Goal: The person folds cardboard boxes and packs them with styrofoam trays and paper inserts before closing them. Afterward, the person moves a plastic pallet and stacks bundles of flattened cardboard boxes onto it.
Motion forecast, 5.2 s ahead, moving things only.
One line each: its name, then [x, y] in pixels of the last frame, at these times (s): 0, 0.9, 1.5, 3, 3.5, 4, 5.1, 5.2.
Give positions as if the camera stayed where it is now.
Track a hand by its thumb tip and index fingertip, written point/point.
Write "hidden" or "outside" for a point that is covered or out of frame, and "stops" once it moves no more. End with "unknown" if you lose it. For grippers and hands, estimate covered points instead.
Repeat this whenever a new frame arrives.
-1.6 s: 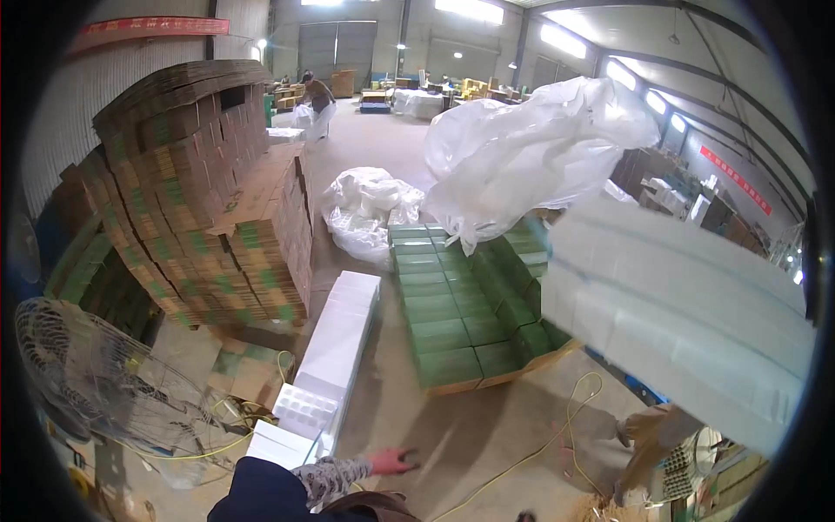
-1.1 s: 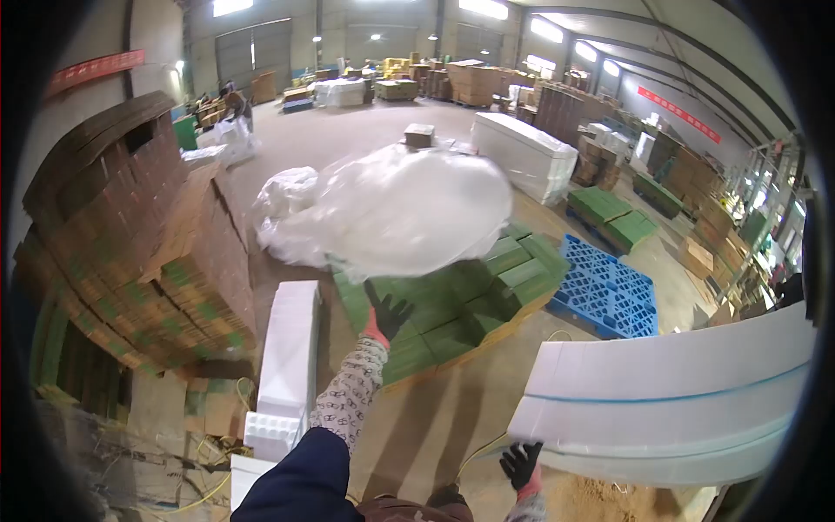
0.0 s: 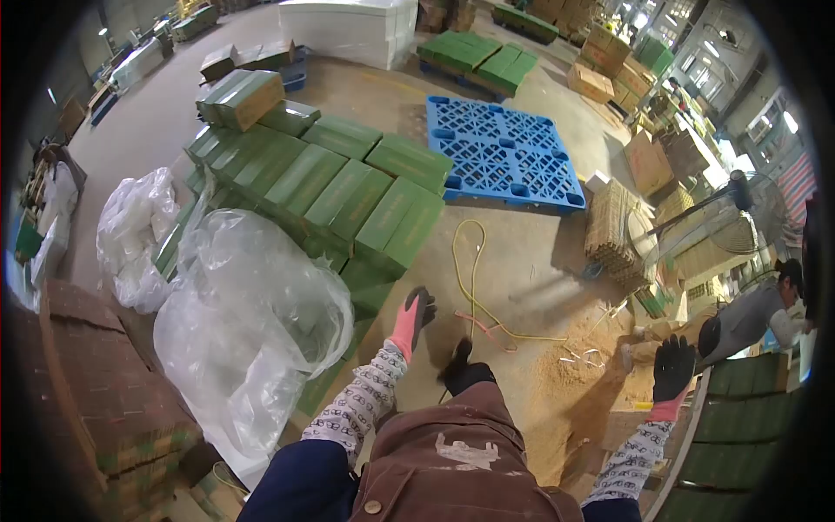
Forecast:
blue lattice plastic pallet: [505, 153] [505, 153] hidden hidden hidden [323, 48] [199, 75] [186, 81]
left hand: [419, 291]/[426, 286] [499, 206]/[483, 201] unknown
right hand: [690, 350]/[683, 335] [507, 188]/[507, 190] unknown

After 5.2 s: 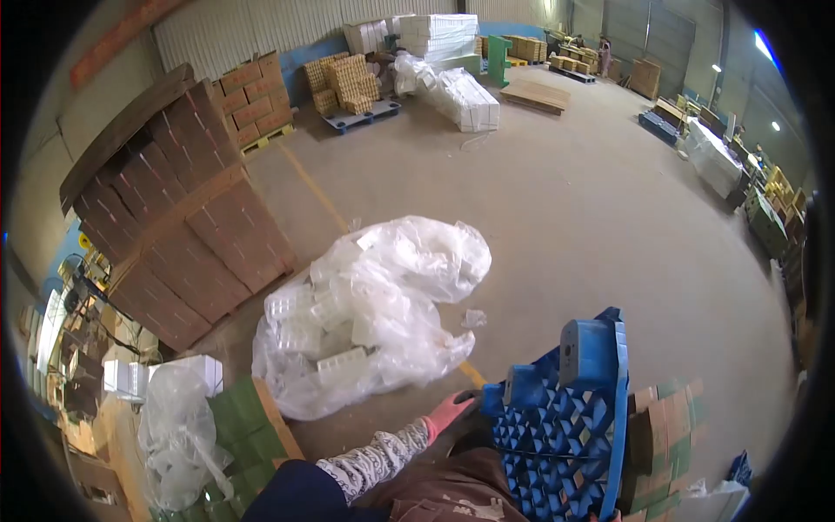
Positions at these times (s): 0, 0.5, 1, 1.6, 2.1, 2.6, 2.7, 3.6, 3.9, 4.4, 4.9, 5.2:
blue lattice plastic pallet: [558, 431] [587, 220] [583, 136] [577, 97] [563, 78] [553, 61] [551, 59] [534, 41] [542, 43] [548, 55] [544, 73] [541, 68]
left hand: [473, 395]/[476, 391] [486, 264]/[480, 258] unknown
right hand: [593, 512]/[609, 513] [628, 327]/[644, 328] unknown

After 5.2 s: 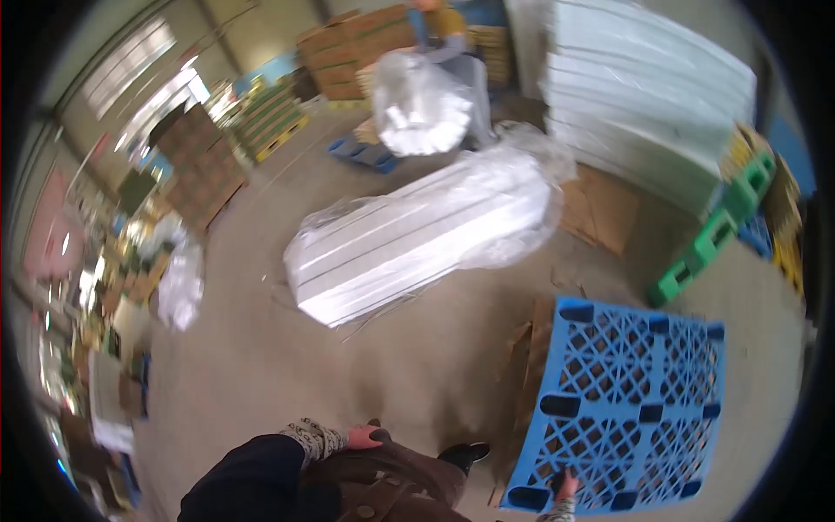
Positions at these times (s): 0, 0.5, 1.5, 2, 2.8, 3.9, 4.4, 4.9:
blue lattice plastic pallet: [626, 405] [461, 366] hidden hidden hidden hidden hidden hidden
strapped bundle of flattened green and brown boxes: hidden [132, 359] [132, 359] [132, 359] [132, 359] [132, 359] [131, 357] [110, 332]
left hand: [383, 439]/[383, 432] [290, 407]/[292, 401] [206, 411]/[210, 412] [165, 391]/[167, 388] [139, 393]/[142, 395] [128, 364]/[130, 370] [131, 363]/[132, 367] [114, 341]/[117, 340]
right hand: [566, 465]/[565, 463] [387, 386]/[390, 387] [205, 301]/[209, 300] [199, 328]/[203, 328] [133, 338]/[137, 337] [131, 342]/[134, 340] [135, 344]/[138, 343] [109, 322]/[112, 318]

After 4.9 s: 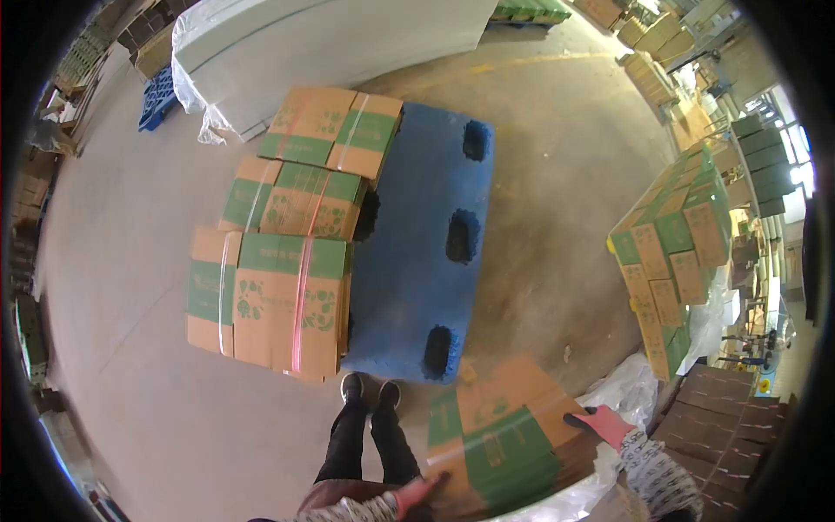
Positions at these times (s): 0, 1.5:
strapped bundle of flattened green and brown boxes: [504, 437] [253, 336]
left hand: [439, 472]/[443, 475] [190, 357]/[190, 346]
right hand: [573, 417]/[580, 418] [371, 335]/[382, 336]

